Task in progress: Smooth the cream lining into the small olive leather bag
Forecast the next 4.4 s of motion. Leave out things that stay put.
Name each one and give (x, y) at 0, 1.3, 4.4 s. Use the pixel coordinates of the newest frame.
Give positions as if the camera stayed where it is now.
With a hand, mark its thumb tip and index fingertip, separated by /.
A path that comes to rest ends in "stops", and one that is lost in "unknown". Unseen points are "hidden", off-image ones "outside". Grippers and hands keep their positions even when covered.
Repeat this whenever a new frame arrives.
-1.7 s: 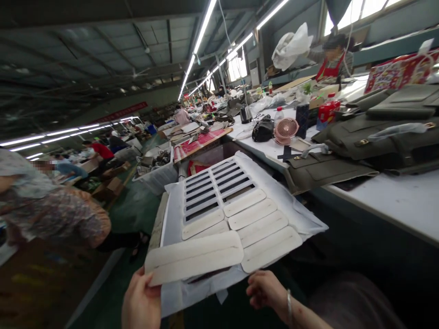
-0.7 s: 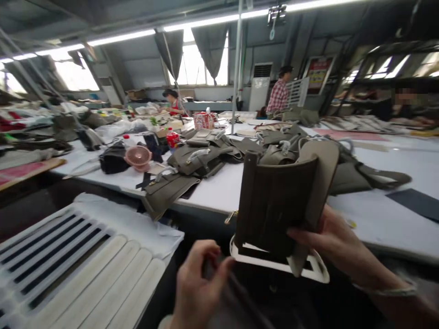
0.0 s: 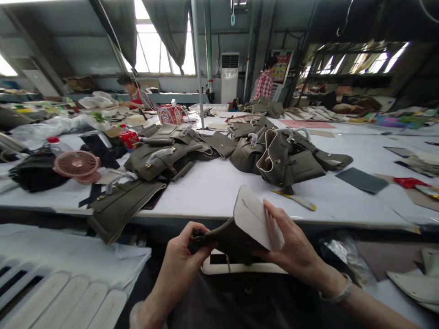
cream-lined oblong base panel with olive leather back: (250, 227) (246, 251) (248, 254)
small olive leather bag: (246, 285) (238, 280) (242, 271)
left hand: (214, 241)/(206, 238) (199, 260)/(218, 252) unknown
right hand: (258, 246)/(265, 201) (264, 277)/(240, 248) (234, 256)/(233, 256)

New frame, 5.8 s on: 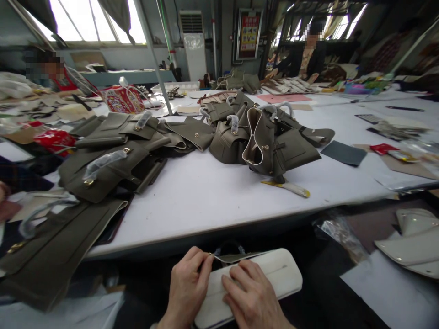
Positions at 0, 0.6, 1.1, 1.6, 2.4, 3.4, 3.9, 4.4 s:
small olive leather bag: (250, 297) (242, 316) (243, 313) (241, 302) (243, 322) (247, 318) stops
left hand: (212, 256)/(214, 268) (194, 266)/(202, 259) (187, 286)/(202, 268) (183, 292)/(200, 271) (184, 295)/(203, 274) (189, 298)/(200, 276) (187, 298)/(200, 278) (190, 300)/(200, 281)
right hand: (232, 293)/(223, 285) (230, 301)/(220, 295) (227, 300)/(211, 285) (214, 317)/(196, 303) (214, 313)/(194, 309) (221, 312)/(197, 309) (223, 312)/(197, 297) (225, 314)/(197, 299)

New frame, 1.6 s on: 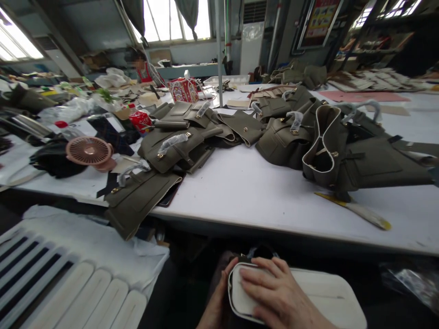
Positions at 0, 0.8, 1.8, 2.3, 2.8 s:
small olive leather bag: (285, 311) outside outside stops
left hand: (222, 272)/(238, 260) (226, 275)/(242, 265) (230, 280)/(238, 265) (228, 280)/(238, 266) (231, 283)/(238, 269)
right hand: (256, 309)/(239, 289) (256, 306)/(237, 293) (264, 309)/(241, 294) (265, 310)/(241, 283) (268, 313)/(241, 286)

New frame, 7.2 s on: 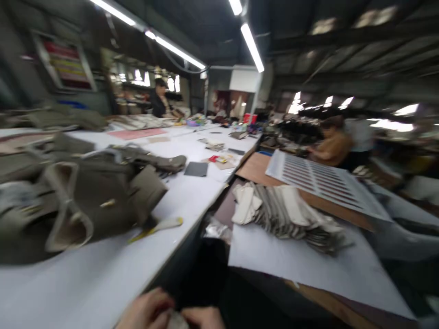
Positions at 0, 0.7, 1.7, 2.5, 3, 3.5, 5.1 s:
cream-lined oblong base panel with olive leather back: (177, 322) outside outside outside outside outside outside
right hand: (198, 320)/(188, 307) (166, 327)/outside outside unknown

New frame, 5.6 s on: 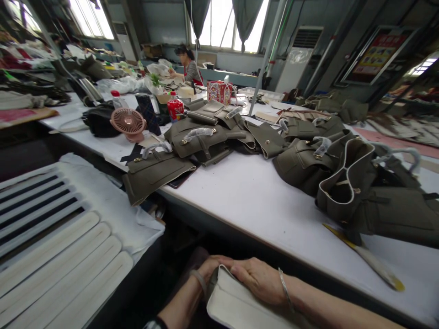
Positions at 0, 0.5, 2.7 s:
cream-lined oblong base panel with olive leather back: (250, 310) (252, 313) (274, 310)
small olive leather bag: (247, 309) (252, 310) (274, 310)
left hand: (232, 249)/(234, 257) (234, 263)/(231, 271) outside
right hand: (233, 267)/(219, 272) (251, 281)/(233, 260) outside

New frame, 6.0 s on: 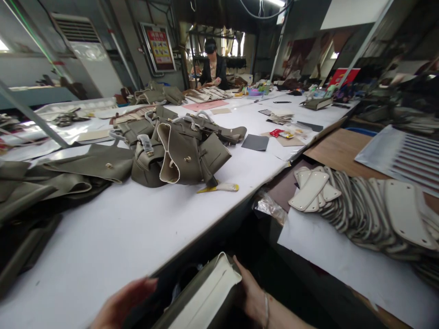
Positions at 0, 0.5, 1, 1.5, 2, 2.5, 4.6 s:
cream-lined oblong base panel with olive leather back: hidden (210, 287) (217, 274) (210, 286) (212, 292) (214, 291) (215, 288)
small olive leather bag: hidden (202, 287) (206, 272) (203, 286) (205, 292) (207, 292) (220, 293)
yellow scraper tool with pale wrapped handle: (219, 188) (219, 188) (219, 188) (220, 190) (267, 300) (256, 301) hidden

